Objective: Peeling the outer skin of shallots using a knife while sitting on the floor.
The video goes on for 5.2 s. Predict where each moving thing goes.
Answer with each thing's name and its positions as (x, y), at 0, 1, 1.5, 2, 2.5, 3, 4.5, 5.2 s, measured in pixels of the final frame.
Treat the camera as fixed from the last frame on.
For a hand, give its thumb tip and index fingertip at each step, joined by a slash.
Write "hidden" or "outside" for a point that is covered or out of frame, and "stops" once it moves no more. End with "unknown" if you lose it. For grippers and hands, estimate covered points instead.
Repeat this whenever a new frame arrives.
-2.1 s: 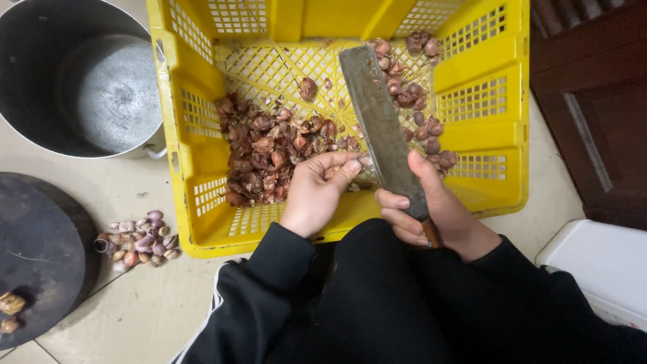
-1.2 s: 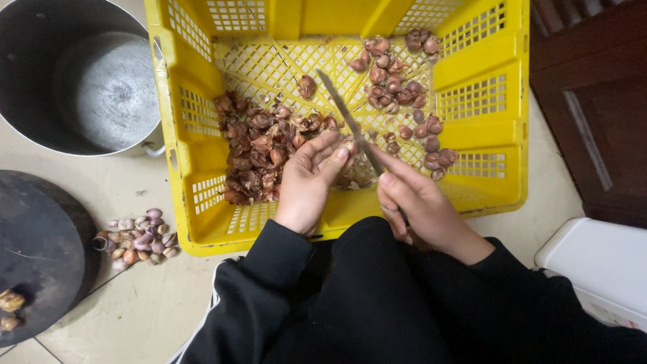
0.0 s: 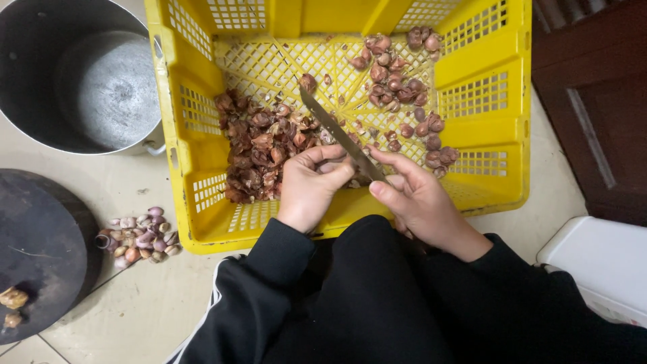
large knife with wooden handle: (362, 163) (386, 143) (381, 151) (401, 142) (376, 152) (387, 151) (380, 151) (378, 152)
small pale shallot: (349, 160) (365, 147) (360, 150) stops
left hand: (356, 169)/(346, 154) (359, 155)/(356, 139) (360, 157)/(355, 138) (356, 155)/(354, 139) (359, 156)/(355, 144) (357, 155)/(356, 143) (344, 154)/(351, 140) (348, 152)/(354, 143)
right hand: (378, 188)/(373, 152) (410, 151)/(399, 203) (400, 159)/(383, 185) (415, 141)/(397, 187) (398, 163)/(369, 149) (403, 140)/(395, 187) (399, 158)/(371, 153) (399, 165)/(374, 181)

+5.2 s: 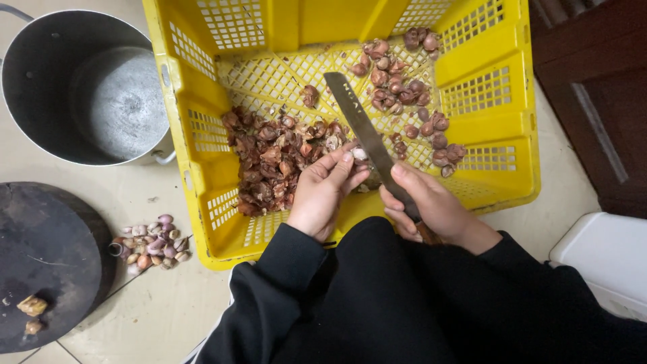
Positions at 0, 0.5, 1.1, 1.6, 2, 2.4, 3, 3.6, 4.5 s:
large knife with wooden handle: (377, 155) (376, 157) (378, 155) (379, 153) (385, 150) (378, 153) (369, 156) (374, 155) (363, 156)
left hand: (347, 155)/(353, 146) (357, 156)/(354, 142) (363, 161)/(351, 143) (367, 161)/(355, 144) (356, 159)/(352, 144) (353, 156)/(353, 142) (351, 153)/(346, 138) (360, 160)/(353, 142) (357, 159)/(349, 146)
right hand: (398, 166)/(374, 183) (397, 167)/(376, 180) (397, 164)/(370, 156) (400, 157)/(401, 207) (406, 142)/(403, 196) (398, 157)/(380, 177) (388, 171)/(367, 149) (390, 167)/(375, 147) (383, 183)/(373, 150)

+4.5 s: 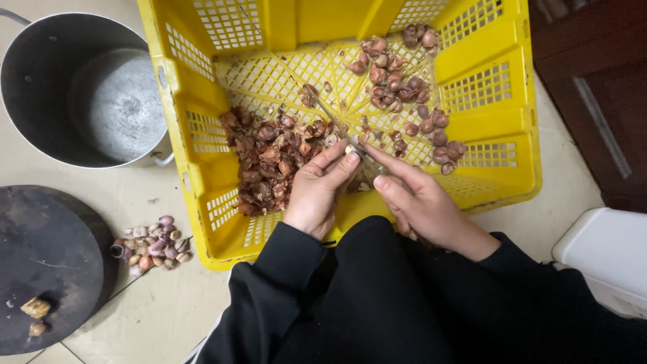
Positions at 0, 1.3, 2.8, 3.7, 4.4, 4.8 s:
large knife with wooden handle: (362, 155) (388, 146) (388, 146) (422, 148) (567, 128) (562, 131)
small pale shallot: (352, 151) (361, 153) (313, 155) hidden hidden hidden
left hand: (356, 158)/(348, 144) (361, 158)/(355, 143) (304, 154)/(313, 132) (120, 247)/(100, 232) (423, 119)/(418, 110) (421, 121)/(412, 119)
right hand: (382, 182)/(372, 149) (409, 152)/(388, 188) (401, 163)/(390, 138) (432, 162)/(419, 143) (575, 144)/(536, 147) (573, 143)/(532, 139)

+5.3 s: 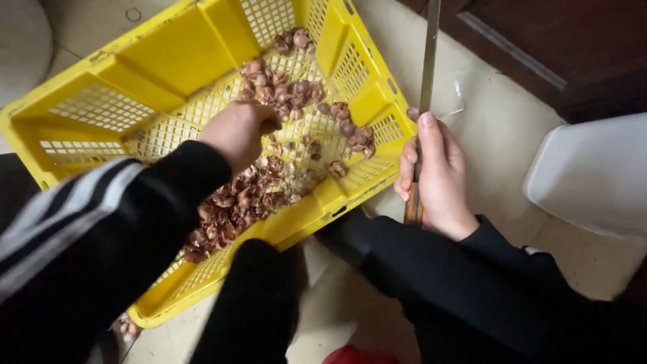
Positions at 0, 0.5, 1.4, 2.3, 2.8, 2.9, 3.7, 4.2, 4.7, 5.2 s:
large knife with wooden handle: (426, 101) (430, 116) (443, 106) (440, 110) stops
left hand: (272, 129)/(278, 128) (339, 178)/(353, 174) (350, 154)/(351, 151) (335, 153)/(340, 136) (306, 161)/(316, 152) (307, 163)/(319, 152) (312, 155)/(311, 144) (300, 150)/(308, 145) (349, 140)/(328, 120) (333, 143)/(328, 135)
right hand: (430, 118)/(407, 119) (436, 128)/(413, 131) (444, 128)/(424, 132) (442, 126)/(421, 123) stops

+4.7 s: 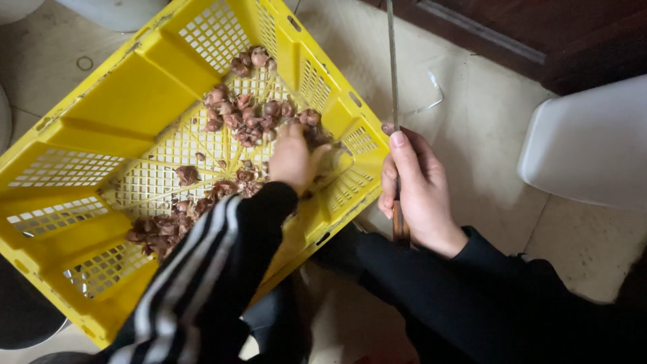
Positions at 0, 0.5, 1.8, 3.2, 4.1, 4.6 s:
left hand: (329, 149)/(305, 132) (314, 155)/(308, 147) (324, 158)/(314, 157) (289, 125)/(290, 117) (268, 130)/(265, 114) (263, 134)/(253, 126)

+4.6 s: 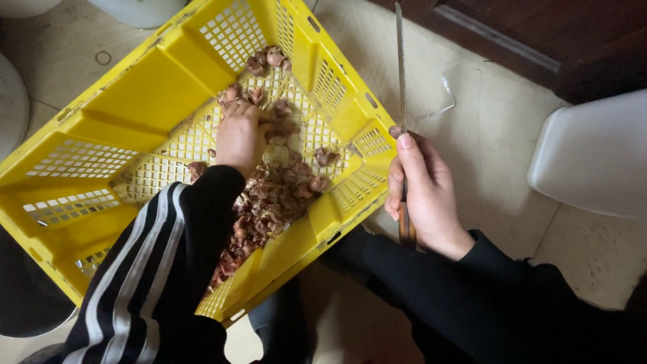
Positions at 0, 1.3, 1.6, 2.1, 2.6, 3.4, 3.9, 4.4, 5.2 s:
large knife with wooden handle: (403, 124) (403, 123) (402, 122) (398, 124) (395, 123) (363, 138) (197, 247) (181, 285) (176, 262)
reddish-brown shallot: hidden hidden hidden hidden hidden hidden (177, 249) (188, 262) (181, 265)
left hand: (274, 132)/(264, 124) (272, 133)/(265, 125) (264, 136)/(262, 132) (248, 154)/(251, 146) (255, 165)/(250, 151) (247, 178)/(231, 158) (178, 252)/(188, 234) (185, 276)/(190, 257) (185, 266)/(179, 257)
right hand: (407, 137)/(389, 134) (407, 138)/(390, 136) (406, 137)/(390, 134) (402, 138)/(385, 136) (400, 138)/(383, 136) (369, 150)/(352, 144) (217, 261)/(198, 224) (181, 303)/(168, 256) (190, 273)/(179, 263)

